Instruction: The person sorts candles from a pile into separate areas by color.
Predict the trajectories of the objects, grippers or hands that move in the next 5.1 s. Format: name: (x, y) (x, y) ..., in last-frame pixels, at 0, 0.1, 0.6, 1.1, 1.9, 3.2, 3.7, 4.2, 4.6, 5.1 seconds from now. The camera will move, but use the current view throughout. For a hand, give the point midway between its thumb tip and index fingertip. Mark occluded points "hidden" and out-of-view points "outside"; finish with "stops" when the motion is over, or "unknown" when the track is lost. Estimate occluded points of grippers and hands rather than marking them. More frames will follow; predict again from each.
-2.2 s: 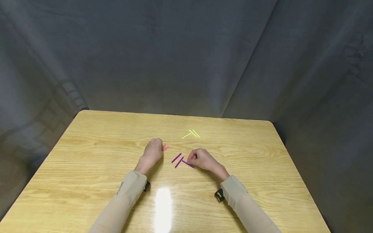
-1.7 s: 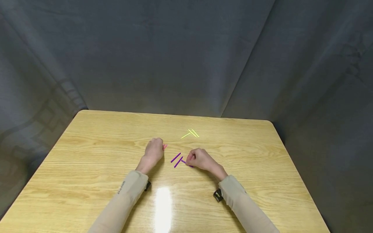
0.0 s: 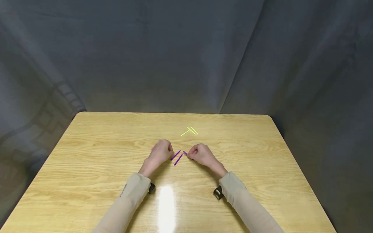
purple candle: (187, 155) (189, 153) (200, 148) (206, 144) (208, 143) (209, 145) (208, 144) hidden hidden hidden
purple candle: (175, 155) (175, 155) (175, 155) (175, 155) (176, 153) (181, 153) stops
left hand: (174, 155) (174, 156) (175, 158) (175, 158) (175, 158) (177, 156) (180, 153) (182, 152) (177, 152) (173, 162)
right hand: (190, 157) (192, 155) (203, 150) (209, 147) (212, 146) (213, 144) (212, 143) (205, 143) (194, 148) (189, 151)

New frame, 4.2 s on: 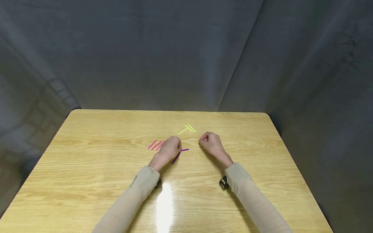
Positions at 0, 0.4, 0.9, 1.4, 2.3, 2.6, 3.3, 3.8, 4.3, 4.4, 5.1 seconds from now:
purple candle: (184, 150) (182, 151) (182, 151) (182, 151) (186, 150) (189, 149) (203, 142) (208, 141) stops
left hand: (180, 151) (174, 151) (171, 161) (175, 165) stops
right hand: (203, 142) (192, 147) (187, 150) (187, 151) (191, 151) (195, 151) (210, 145) (215, 145) stops

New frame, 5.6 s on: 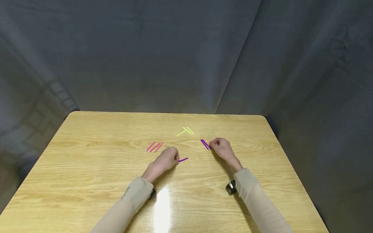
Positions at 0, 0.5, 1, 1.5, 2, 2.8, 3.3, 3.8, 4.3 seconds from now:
purple candle: (182, 160) (183, 161) (184, 162) (183, 162) (183, 163) (188, 161) (192, 154) (203, 143) (208, 142)
right hand: (213, 145) (211, 143) (191, 156) (187, 163) (188, 163) (193, 162) (198, 156) (209, 145) (213, 145)

